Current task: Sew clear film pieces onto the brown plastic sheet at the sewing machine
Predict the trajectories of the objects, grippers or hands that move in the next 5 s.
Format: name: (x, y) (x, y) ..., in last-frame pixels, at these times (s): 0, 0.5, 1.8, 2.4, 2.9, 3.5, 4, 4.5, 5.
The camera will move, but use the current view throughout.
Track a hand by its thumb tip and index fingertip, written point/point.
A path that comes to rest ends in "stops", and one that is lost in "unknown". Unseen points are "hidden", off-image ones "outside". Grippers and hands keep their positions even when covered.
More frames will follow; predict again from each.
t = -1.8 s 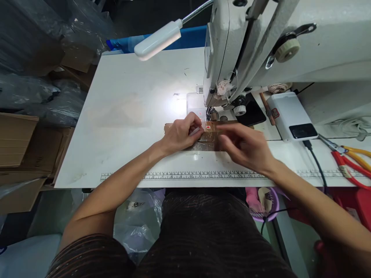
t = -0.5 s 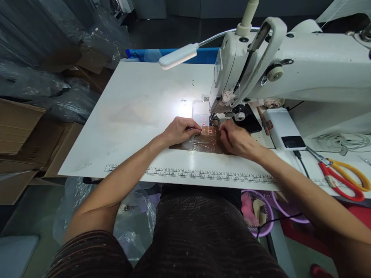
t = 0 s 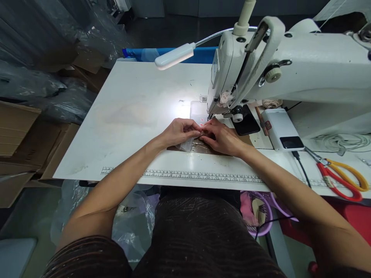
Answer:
clear film piece: (191, 142) (191, 141) (196, 138) (189, 134) (199, 144) (201, 136) (199, 133) (195, 137) (191, 138)
left hand: (202, 135)/(201, 134) (201, 135)/(202, 134) (197, 151)/(190, 147) (177, 140)/(175, 148) (201, 161)/(198, 149) (198, 124)/(194, 127) (203, 138)/(208, 129) (200, 136)/(202, 132) (201, 155)/(199, 157)
right hand: (202, 138)/(200, 134) (206, 131)/(208, 133) (213, 144)/(213, 137) (202, 135)/(205, 143) (221, 134)/(221, 141) (206, 136)/(210, 140) (210, 142)/(211, 149) (224, 211)/(229, 216) (213, 138)/(204, 134)

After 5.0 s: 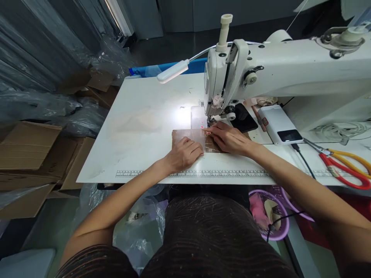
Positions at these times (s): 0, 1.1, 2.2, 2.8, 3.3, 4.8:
clear film piece: (192, 139) (195, 138) (200, 134) stops
left hand: (202, 153)/(201, 155) (199, 158)/(204, 155) (205, 132)/(204, 129) (205, 135)/(206, 126) stops
right hand: (212, 137)/(204, 134) (213, 138)/(203, 136) (216, 141)/(206, 142) (216, 140)/(206, 139) stops

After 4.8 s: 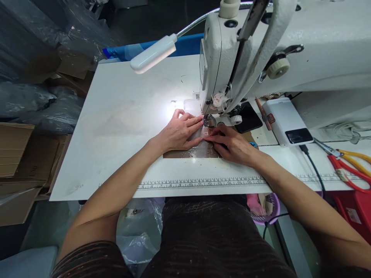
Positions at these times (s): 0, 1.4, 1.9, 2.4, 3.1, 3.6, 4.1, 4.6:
left hand: (201, 139)/(206, 127) (202, 137)/(202, 134) (198, 145)/(197, 144) (197, 135)/(196, 136) (201, 144)/(201, 145) (201, 144)/(201, 146) (201, 150)/(202, 149) (200, 148)/(202, 139)
right hand: (213, 144)/(202, 142) (214, 138)/(204, 133) (220, 134)/(211, 134) (221, 132)/(211, 132) (216, 137)/(204, 131) (216, 137)/(204, 132) (215, 141)/(203, 137) (214, 139)/(204, 133)

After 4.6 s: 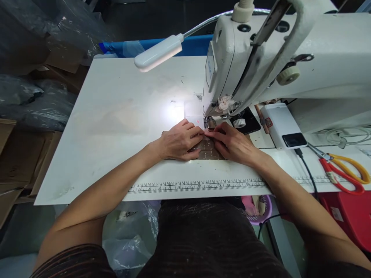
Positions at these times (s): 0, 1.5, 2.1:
clear film piece: (197, 135) (195, 124) (193, 120)
left hand: (200, 149)/(203, 140) (200, 144)/(202, 127) (198, 137)/(201, 123)

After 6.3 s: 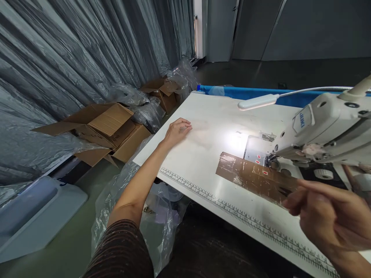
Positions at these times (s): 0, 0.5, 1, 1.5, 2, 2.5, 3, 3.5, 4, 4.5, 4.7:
clear film piece: (190, 133) (242, 166) (251, 168) (256, 172) (256, 171) (260, 173) (267, 177) (272, 181) (247, 171) (249, 172) (250, 172)
left hand: (191, 129)/(191, 130) (242, 161)/(244, 155) (246, 166)/(257, 170) (252, 159)/(244, 162) (250, 145)/(245, 152) (261, 162)/(246, 160) (251, 160)/(251, 158) (258, 188)/(261, 173) (247, 171)/(247, 153) (246, 165)/(244, 149) (245, 165)/(244, 150)

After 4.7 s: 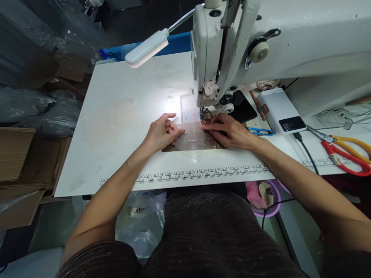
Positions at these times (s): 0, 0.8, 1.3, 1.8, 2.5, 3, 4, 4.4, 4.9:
clear film piece: (190, 136) (189, 136) (188, 135) (193, 132) (193, 133) (194, 134) (194, 128) (195, 123) (195, 129)
left hand: (183, 132)/(178, 117) (182, 131)/(177, 117) (185, 124)/(183, 121) (200, 128)/(200, 121) (198, 129)/(201, 118) (198, 129)/(201, 118) (198, 130)/(200, 123) (197, 125)/(198, 117) (197, 135)/(199, 136)
right hand: (211, 132)/(200, 129) (211, 138)/(200, 137) (210, 144)/(199, 143) (210, 137)/(200, 137) (209, 135)/(199, 133) (210, 135)/(199, 134) (209, 134)/(200, 125) (212, 130)/(203, 123) (214, 128)/(204, 124)

